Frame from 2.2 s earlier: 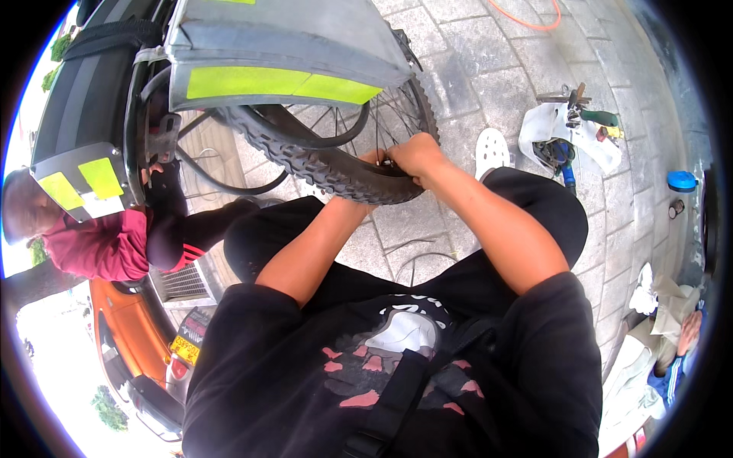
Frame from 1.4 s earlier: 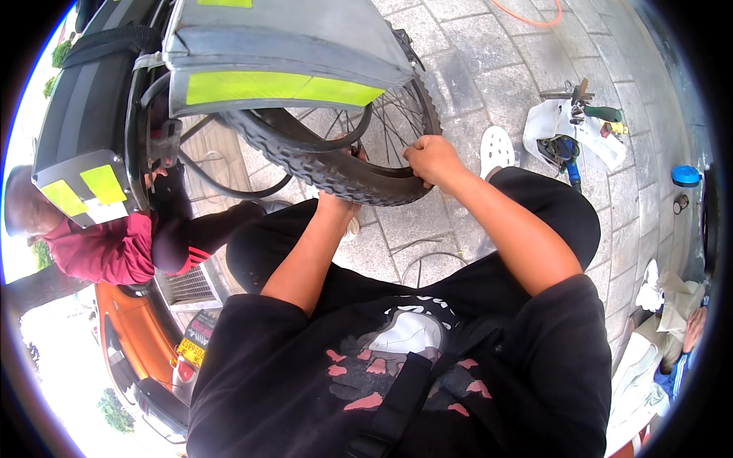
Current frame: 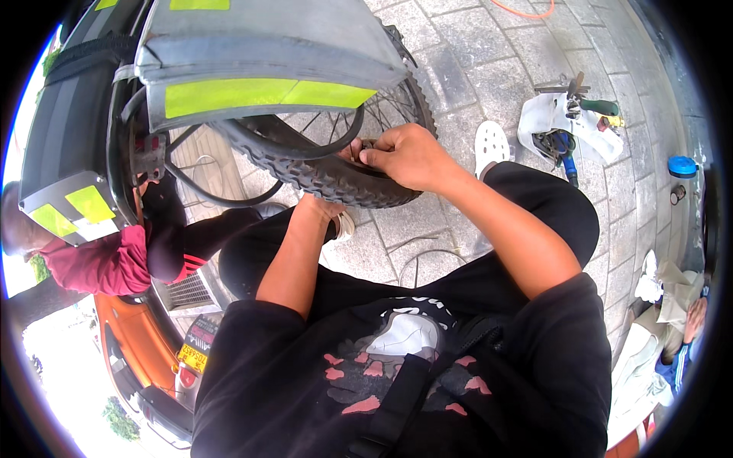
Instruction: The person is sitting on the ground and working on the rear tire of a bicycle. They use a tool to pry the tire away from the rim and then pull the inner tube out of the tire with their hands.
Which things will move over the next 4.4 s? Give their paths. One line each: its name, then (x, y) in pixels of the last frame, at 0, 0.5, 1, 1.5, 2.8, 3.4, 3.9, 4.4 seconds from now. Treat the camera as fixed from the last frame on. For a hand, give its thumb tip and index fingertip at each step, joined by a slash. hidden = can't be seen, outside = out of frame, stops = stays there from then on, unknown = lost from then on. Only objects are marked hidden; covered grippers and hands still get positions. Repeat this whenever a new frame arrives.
thin black metal spoke: (410, 238) (410, 238) (410, 238) (410, 238) (406, 263) (410, 263) hidden hidden
left hand: (349, 140)/(375, 141) (364, 141)/(363, 150) (345, 152)/(369, 139) (331, 140)/(360, 144) (348, 154)/(352, 171) (348, 151)/(352, 169) (346, 156)/(348, 174) (334, 135)/(338, 140)
right hand: (367, 156)/(381, 159) (372, 154)/(380, 167) (370, 156)/(378, 165) (437, 120)/(438, 129) (425, 250)/(427, 251) (426, 251)/(424, 246) (437, 243)/(434, 235) (482, 170)/(480, 166)

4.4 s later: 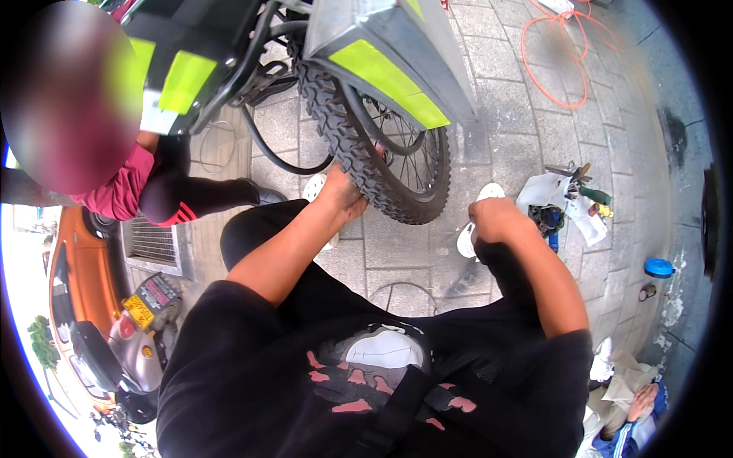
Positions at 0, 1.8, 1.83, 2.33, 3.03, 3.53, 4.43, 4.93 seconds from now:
thin black metal spoke: hidden (443, 153) (434, 159) (414, 154) (411, 203) (465, 146) hidden hidden
left hand: (378, 148)/(378, 153) (361, 142)/(377, 151) (361, 142)/(377, 151) (361, 139)/(376, 151) (374, 139)/(377, 149) (357, 127)/(370, 138) (371, 152)/(375, 138) (367, 151)/(370, 134)
right hand: (481, 222)/(479, 218) (467, 165)/(468, 153) (462, 167)/(463, 153) (445, 171)/(444, 151) (445, 200)/(451, 173) (489, 161)/(480, 153) (452, 171)/(425, 145) (457, 177)/(418, 146)

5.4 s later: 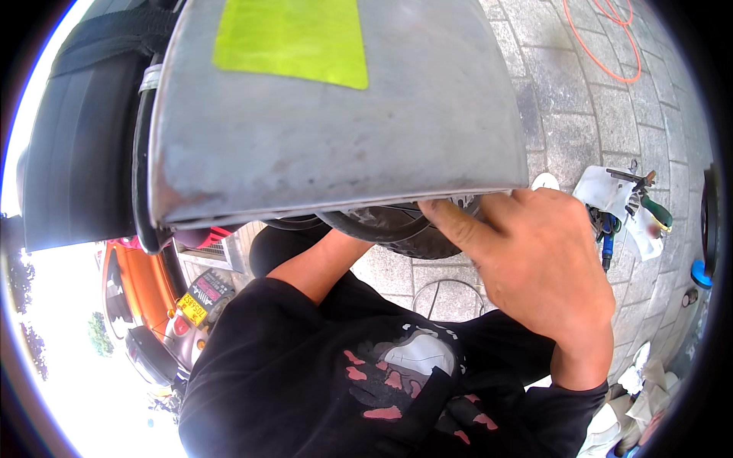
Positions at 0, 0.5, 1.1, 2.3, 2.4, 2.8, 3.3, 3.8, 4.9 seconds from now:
left hand: (395, 164)/(398, 139) (390, 168)/(392, 141) (391, 164)/(392, 138) (392, 173)/(390, 141) (390, 173)/(387, 141) (389, 173)/(384, 140) (400, 179)/(387, 142) (428, 191)/(408, 157) (410, 179)/(385, 150)
right hand: (494, 237)/(440, 201) (504, 241)/(462, 205) (499, 232)/(468, 211) (498, 225)/(462, 201) (497, 225)/(460, 200) (496, 224)/(456, 198) (499, 225)/(458, 197) (496, 223)/(453, 193) (500, 226)/(458, 190)

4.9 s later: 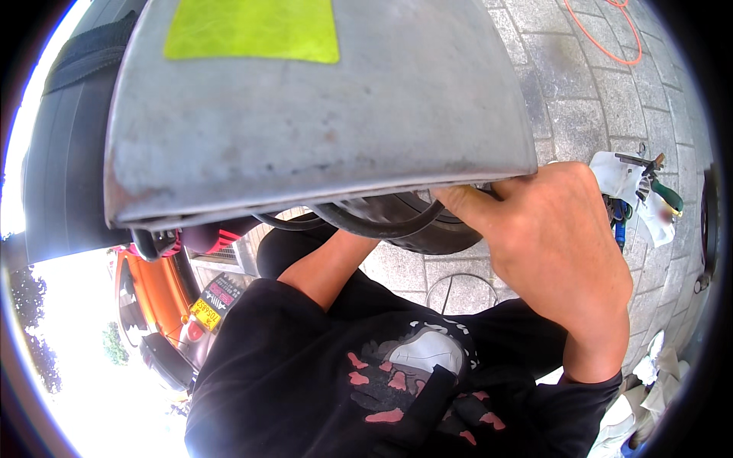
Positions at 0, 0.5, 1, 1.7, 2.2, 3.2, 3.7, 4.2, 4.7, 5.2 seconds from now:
left hand: (416, 173)/(389, 145) (420, 174)/(392, 147) (426, 182)/(399, 156) (420, 175)/(391, 151) (427, 179)/(397, 154) (409, 175)/(379, 162) (416, 177)/(388, 167) (428, 182)/(402, 168) (417, 173)/(389, 159) (419, 171)/(391, 155)

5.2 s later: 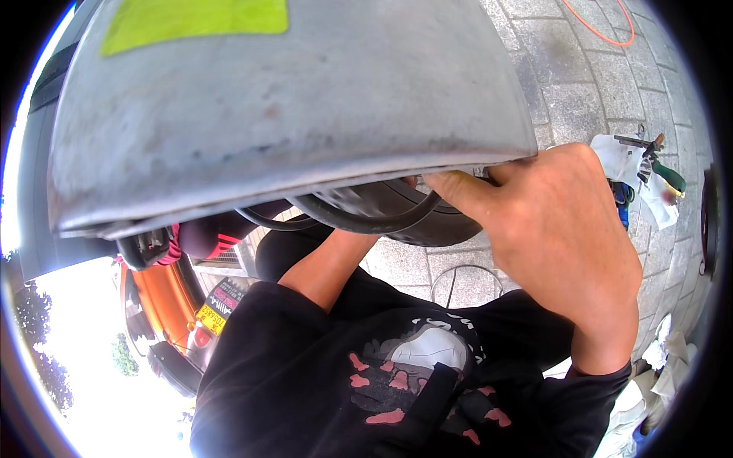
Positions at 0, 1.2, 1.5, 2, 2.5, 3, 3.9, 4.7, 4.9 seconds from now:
left hand: (414, 163)/(385, 149) (428, 172)/(399, 152) (432, 178)/(403, 160) (436, 181)/(406, 161) (420, 173)/(387, 147) unknown
right hand: (509, 205)/(461, 173) (493, 199)/(453, 170) (494, 201)/(450, 170) (498, 201)/(450, 169) (500, 205)/(454, 170) (504, 210)/(460, 171) (497, 200)/(453, 169) (501, 196)/(463, 172) (498, 193)/(454, 166)

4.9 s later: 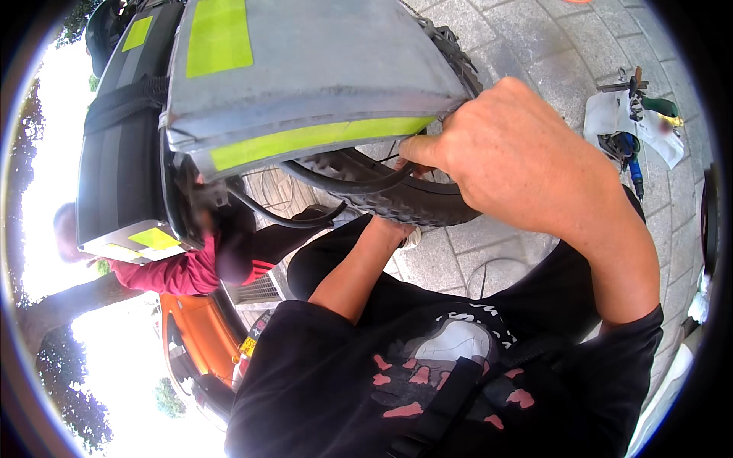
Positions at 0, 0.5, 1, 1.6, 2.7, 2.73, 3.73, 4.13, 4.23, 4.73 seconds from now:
thin black metal spoke: (389, 157) (483, 198) (531, 223) hidden hidden hidden hidden hidden hidden hidden
left hand: (401, 156)/(426, 148) (394, 138)/(416, 138) (383, 149)/(432, 158) (412, 141)/(451, 155) (429, 144)/(451, 157) (429, 147)/(452, 160) (382, 130)/(401, 124) (422, 136)/(442, 137) (423, 144)/(440, 138) (432, 149)/(436, 139)
right hand: (470, 155)/(427, 143) (502, 154)/(457, 139) (556, 210)/(555, 208) (429, 139)/(436, 154) (440, 140)/(443, 156) (442, 141)/(444, 155) (424, 164)/(434, 157) (450, 141)/(448, 154) (455, 143)/(453, 155) (460, 150)/(455, 160)

